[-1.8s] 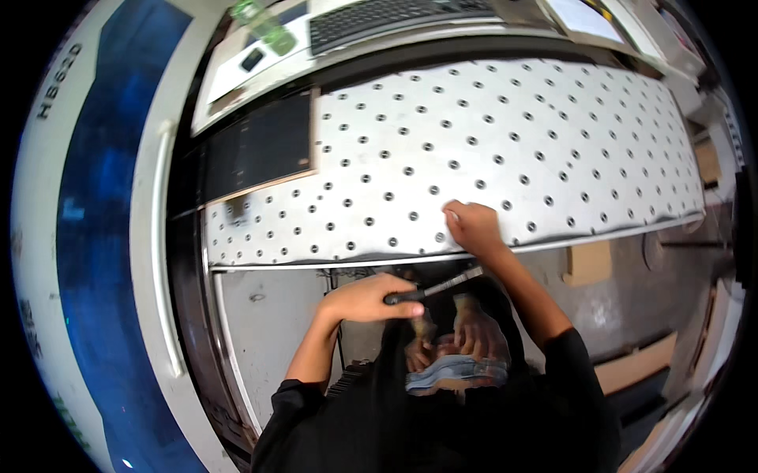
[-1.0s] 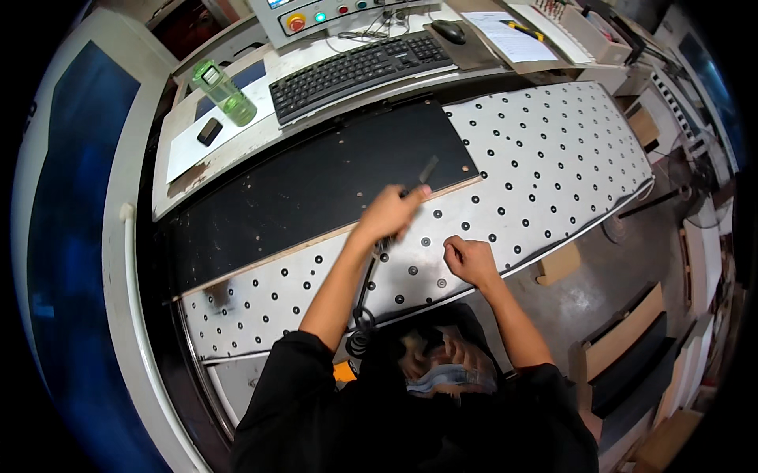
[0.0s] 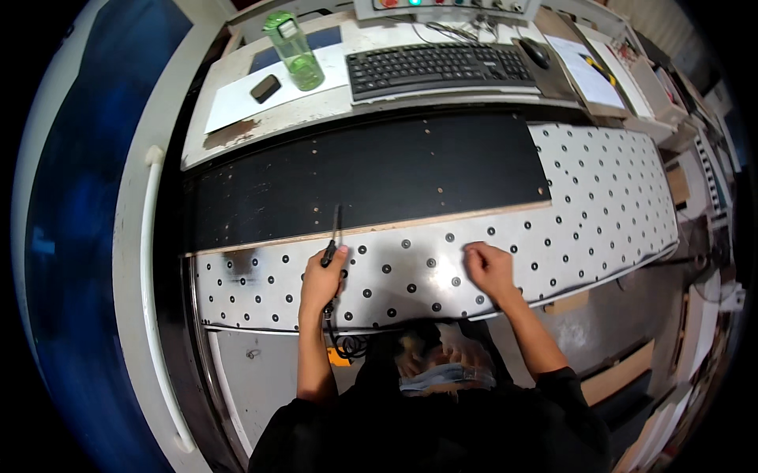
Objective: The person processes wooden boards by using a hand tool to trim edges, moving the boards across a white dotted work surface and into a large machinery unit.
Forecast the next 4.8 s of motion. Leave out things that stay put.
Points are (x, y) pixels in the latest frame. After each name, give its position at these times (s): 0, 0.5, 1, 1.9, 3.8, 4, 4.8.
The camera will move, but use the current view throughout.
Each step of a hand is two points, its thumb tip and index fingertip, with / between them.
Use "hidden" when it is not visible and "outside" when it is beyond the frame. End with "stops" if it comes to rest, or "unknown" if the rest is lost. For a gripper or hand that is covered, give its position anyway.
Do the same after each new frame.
black air blow gun with coiled hose: (329, 251) (343, 310) (394, 286) (284, 353) (393, 318) (266, 319) (137, 398)
long black board with drilled holes: (373, 175) (355, 184) (390, 239) (365, 255) (388, 246) (402, 237) (396, 247)
left hand: (345, 246)/(340, 271) (357, 306)/(358, 324) (408, 289)/(400, 302) (294, 343)/(303, 364) (405, 316)/(400, 332) (286, 309)/(297, 323) (136, 385)/(143, 384)
right hand: (473, 251)/(469, 250) (360, 191)/(356, 166) (435, 256)/(430, 226) (403, 208)/(397, 185) (499, 205)/(492, 200) (579, 207)/(586, 197) (596, 260)/(607, 255)

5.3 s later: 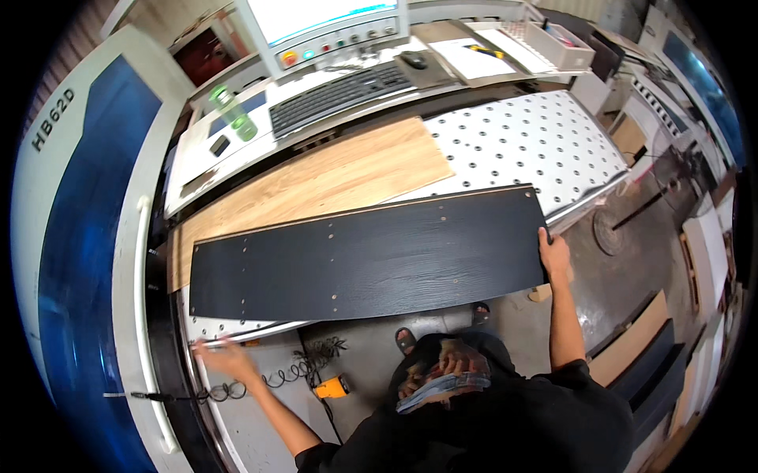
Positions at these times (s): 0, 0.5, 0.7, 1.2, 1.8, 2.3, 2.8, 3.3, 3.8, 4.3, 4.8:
long black board with drilled holes: (379, 260) (499, 235) (548, 216) (588, 194) (599, 171) (566, 131) stops
left hand: (222, 339)/(202, 343) (483, 260)/(475, 238) (535, 227)/(533, 207) (529, 200)/(523, 180) (400, 292)/(376, 280) (366, 345)/(345, 338) (380, 370)/(367, 368) (434, 397)/(427, 400) (483, 434)/(481, 433) (535, 417)/(537, 410) (502, 452)/(498, 441)
right hand: (543, 229)/(551, 243) (636, 257)/(634, 272) (654, 292)/(646, 303) (641, 286)/(634, 287) (622, 234)/(633, 232) (357, 219)/(345, 205) (304, 227)/(291, 222) (291, 286)/(280, 285) (393, 436)/(380, 437) (382, 434)/(383, 422) (348, 419)/(355, 409)

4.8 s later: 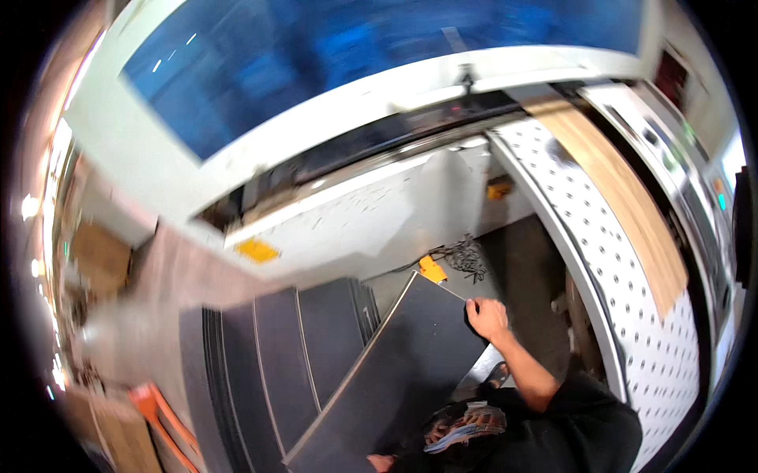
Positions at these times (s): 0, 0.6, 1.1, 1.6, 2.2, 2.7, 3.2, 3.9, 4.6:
long plain black board: (388, 378) (614, 317) (637, 271) (639, 180) (643, 162) (667, 160) (670, 160) (662, 165) (665, 183)
left hand: (369, 442)/(379, 438) (517, 344)/(520, 349) (591, 271)/(578, 279) (576, 177)/(552, 157) (580, 176)/(551, 147) (569, 165)/(544, 138) stops
right hand: (471, 301)/(477, 307) (698, 380)/(691, 388) (636, 453)/(627, 457) (656, 349)/(666, 348) (655, 328)/(664, 326) (656, 312)/(668, 314) (654, 317)/(665, 318) (653, 319)/(664, 319) (643, 325)/(660, 328)

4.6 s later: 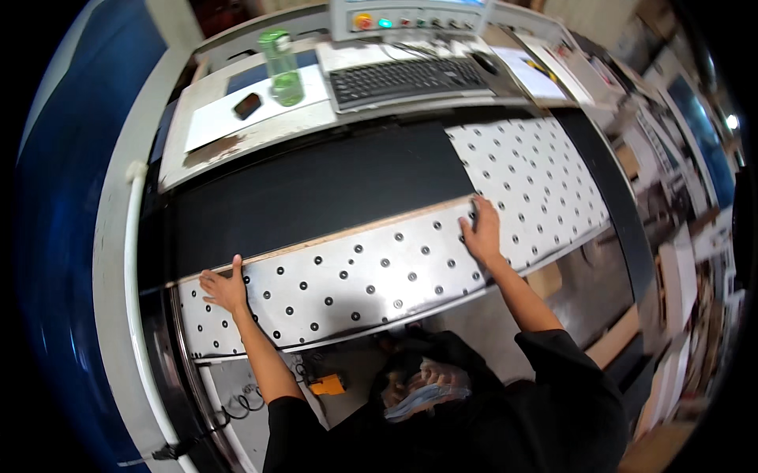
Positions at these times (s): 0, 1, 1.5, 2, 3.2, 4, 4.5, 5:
long plain black board: (326, 195) (572, 258) hidden hidden hidden hidden hidden hidden
left hand: (238, 257)/(203, 271) (604, 286)/(607, 268) (677, 282)/(676, 278) (644, 299)/(642, 297) (662, 232)/(661, 233) (679, 203)/(677, 204) (689, 189)/(688, 188) (686, 152)/(686, 150)
right hand: (465, 222)/(479, 199) (554, 380)/(547, 382) (586, 378)/(582, 378) (601, 370)/(597, 370) (664, 281)/(662, 282) (676, 249)/(674, 251) (682, 225)/(681, 226) (686, 197)/(685, 198)

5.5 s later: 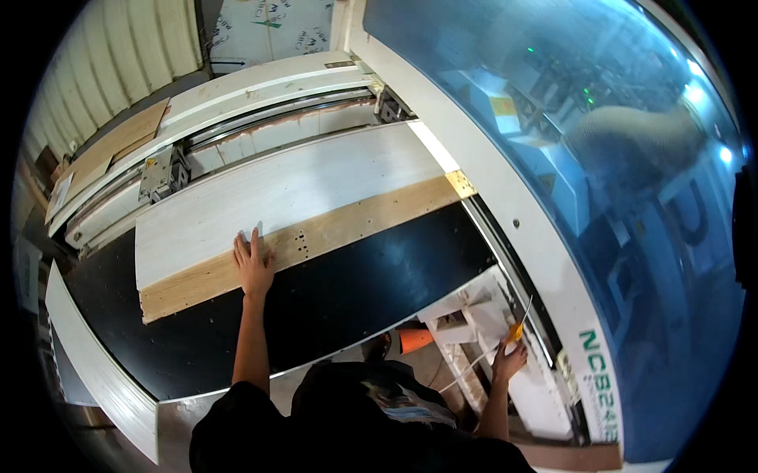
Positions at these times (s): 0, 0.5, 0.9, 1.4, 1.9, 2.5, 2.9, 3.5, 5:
yellow air blow gun: (515, 332) (478, 260) (326, 279) (225, 256) (336, 214) (476, 241) (424, 256) (522, 307) hidden
long white board: (290, 189) (290, 189) (290, 189) (290, 189) (290, 189) (290, 189) (296, 204) (304, 218) (276, 275)
left hand: (271, 253)/(255, 230) (271, 252)/(255, 234) (224, 255)/(208, 244) (193, 263)/(176, 259) (211, 231)/(201, 229) (327, 161)/(317, 149) (330, 160)/(318, 143) (332, 185)/(324, 166) (260, 329)/(264, 330)
right hand: (504, 341)/(522, 339) (471, 271)/(470, 271) (328, 290)/(339, 289) (235, 266)/(246, 262) (333, 226)/(344, 231) (464, 244)/(471, 255) (417, 260)/(418, 272) (513, 305)/(516, 307) (492, 292)/(492, 290)

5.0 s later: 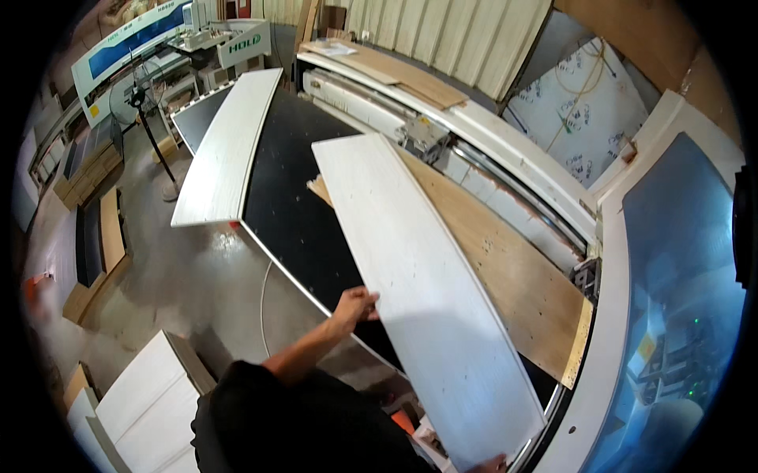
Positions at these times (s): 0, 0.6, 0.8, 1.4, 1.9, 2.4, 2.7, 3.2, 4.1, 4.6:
long white board: (420, 284) (286, 236) (261, 193) (216, 166) (216, 150) (220, 147) (232, 144) (232, 144) hidden hidden
left hand: (370, 293)/(371, 298) (244, 244)/(240, 247) (270, 251)/(269, 236) (231, 235)/(227, 216) (228, 206)/(227, 190) (225, 199)/(223, 187) (313, 230)/(318, 208) (423, 271)/(438, 258) (430, 343)/(450, 335) (310, 409)/(327, 419)
right hand: (491, 458)/(491, 458) (390, 410)/(388, 413) (297, 356)/(303, 352) (282, 356)/(288, 349) (274, 352)/(280, 345) (310, 345)/(314, 340) (386, 342)/(388, 338) (456, 385)/(472, 380) (364, 407)/(375, 410) (257, 418)/(262, 422)

